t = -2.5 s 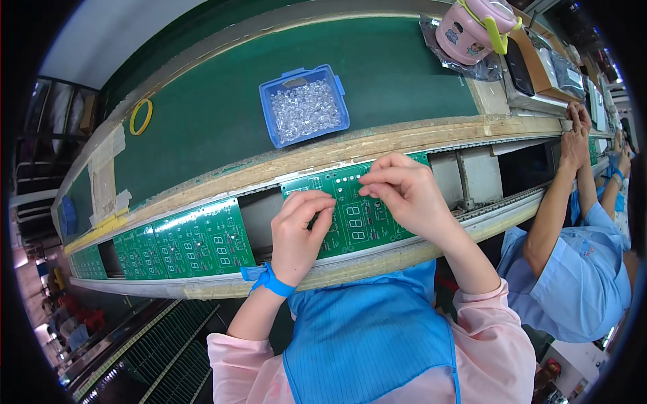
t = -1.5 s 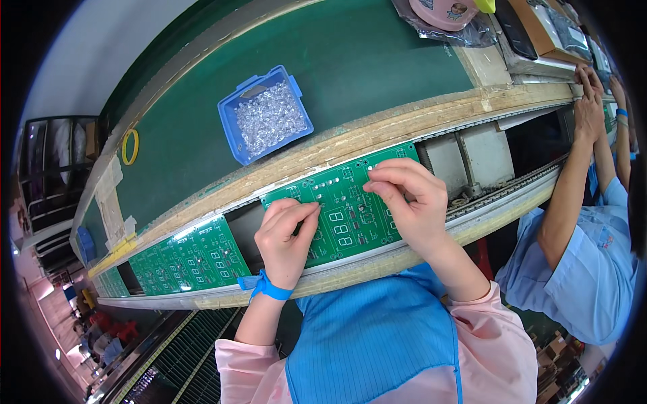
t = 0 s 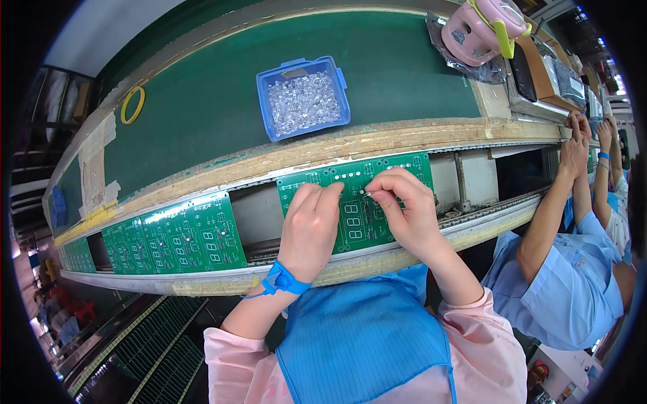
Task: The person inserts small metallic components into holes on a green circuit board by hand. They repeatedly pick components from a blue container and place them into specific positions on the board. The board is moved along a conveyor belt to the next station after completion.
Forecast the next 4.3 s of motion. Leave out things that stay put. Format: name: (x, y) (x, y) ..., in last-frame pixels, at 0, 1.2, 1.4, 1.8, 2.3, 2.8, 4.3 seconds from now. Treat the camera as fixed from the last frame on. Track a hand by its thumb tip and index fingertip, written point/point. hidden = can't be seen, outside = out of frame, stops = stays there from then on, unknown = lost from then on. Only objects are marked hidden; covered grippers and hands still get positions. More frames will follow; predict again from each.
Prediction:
right hand: (370, 194)/(371, 187) (362, 205)/(362, 198) (360, 207)/(361, 200) (368, 216)/(371, 194) (359, 263)/(356, 244) (354, 262)/(353, 242) (351, 264)/(350, 245)

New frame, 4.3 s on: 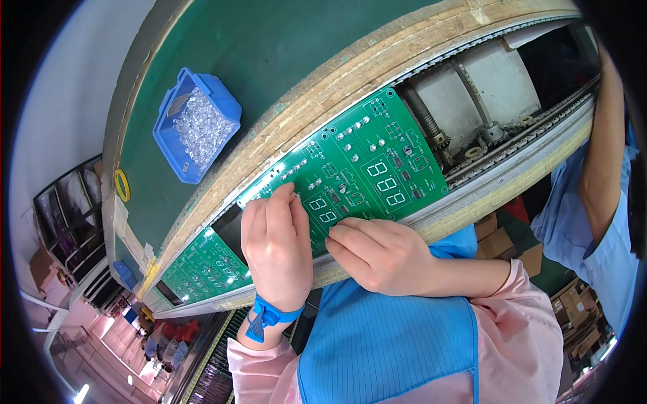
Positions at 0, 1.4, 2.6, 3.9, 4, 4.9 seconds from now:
green circuit board: (335, 182) (503, 69) hidden hidden hidden hidden
green circuit board: (214, 267) (239, 243) (326, 172) (314, 209) stops
green circuit board: (178, 283) (187, 285) (208, 271) stops
left hand: (293, 200)/(290, 186) (190, 267)/(188, 278) (355, 223)/(353, 218) (311, 230)/(318, 227) (315, 233)/(324, 232) (327, 246)/(347, 248)
right hand: (347, 259)/(337, 240) (482, 132)/(504, 93) (384, 171)/(391, 121) outside outside outside

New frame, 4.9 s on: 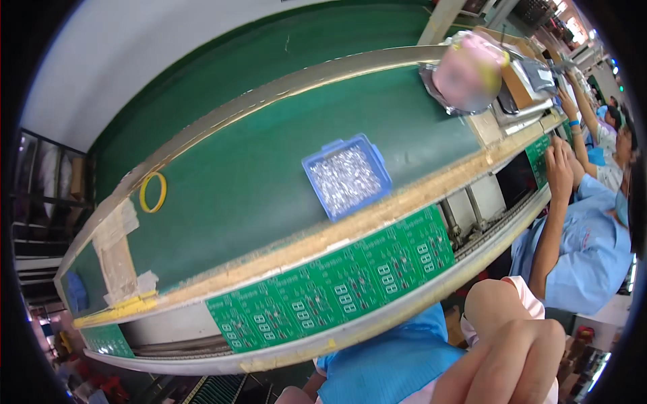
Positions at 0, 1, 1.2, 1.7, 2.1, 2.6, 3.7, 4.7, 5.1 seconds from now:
left hand: (323, 328)/(339, 332) (334, 180)/(333, 172) (357, 186)/(358, 179) (371, 269)/(371, 263) (379, 257)/(382, 248) (369, 255)/(371, 249) (349, 260)/(355, 249) (349, 257)/(351, 247) (347, 255)/(348, 248)
right hand: outside (357, 170)/(355, 165) (380, 162)/(378, 154) (420, 220)/(412, 219) (420, 228)/(412, 219) (406, 230)/(400, 226) (388, 243)/(378, 230) (385, 250)/(376, 240) (391, 213)/(390, 208)

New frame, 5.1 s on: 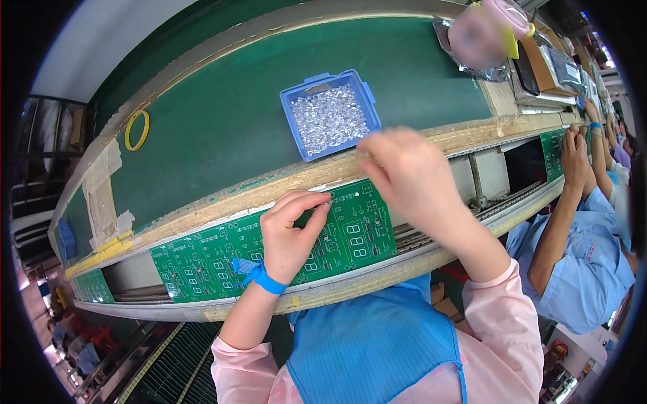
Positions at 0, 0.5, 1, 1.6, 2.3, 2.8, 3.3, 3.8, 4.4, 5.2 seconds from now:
left hand: (322, 206)/(324, 197) (323, 205)/(324, 198) (323, 204)/(326, 197) (335, 210)/(334, 197) (310, 124)/(314, 122) (315, 120)/(321, 108) (322, 121)/(322, 110) (319, 158)/(327, 143) (326, 195)/(328, 182) (332, 197)/(341, 174)
right hand: (375, 164)/(375, 157) (342, 126)/(340, 120) (338, 129)/(335, 123) (335, 116)/(339, 115) (381, 206)/(367, 199) (381, 211)/(371, 193) (376, 210)/(368, 200) (375, 213)/(366, 202) (364, 220)/(362, 212) (367, 217)/(364, 211)

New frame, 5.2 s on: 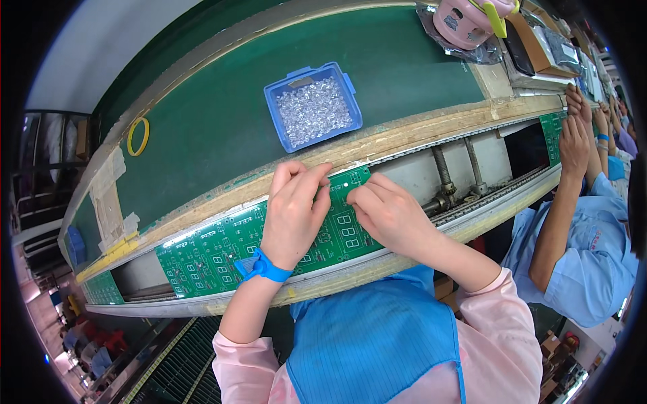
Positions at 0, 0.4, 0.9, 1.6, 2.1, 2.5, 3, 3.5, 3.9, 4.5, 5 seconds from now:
left hand: (323, 189)/(329, 165) (328, 194)/(339, 162) (327, 195)/(337, 165) (329, 192)/(338, 164) (335, 192)/(345, 165) (333, 191)/(340, 159) (334, 195)/(340, 162) (326, 189)/(333, 162) (332, 189)/(340, 159) (296, 120)/(297, 119) (305, 117)/(305, 115)
right hand: (360, 208)/(355, 201) (360, 207)/(355, 196) (358, 206)/(354, 194) (359, 207)/(354, 195) (362, 206)/(357, 194) (362, 207)/(349, 194) (365, 205)/(355, 197) (358, 204)/(355, 188) (358, 206)/(352, 190) (362, 200)/(361, 191) (369, 201)/(360, 199)

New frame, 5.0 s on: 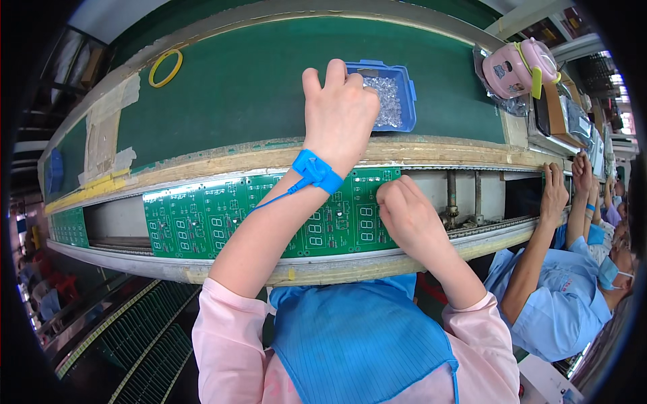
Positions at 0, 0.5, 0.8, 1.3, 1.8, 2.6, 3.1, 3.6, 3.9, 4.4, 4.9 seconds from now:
left hand: (354, 105)/(353, 104) (361, 100)/(360, 100) (363, 107)/(366, 104) (361, 159)/(369, 144) (365, 166)/(372, 158) (351, 188)/(359, 172) (345, 183)/(352, 177) (345, 184)/(356, 174) unknown
right hand: (389, 201)/(385, 196) (389, 198)/(397, 194) (390, 199)/(397, 195) (397, 202)/(399, 197) (401, 185)/(409, 174) (392, 193)/(399, 178) (391, 194)/(398, 180) (391, 195)/(398, 177) (391, 195)/(398, 176) (406, 169)/(410, 152) (378, 112)/(380, 109)

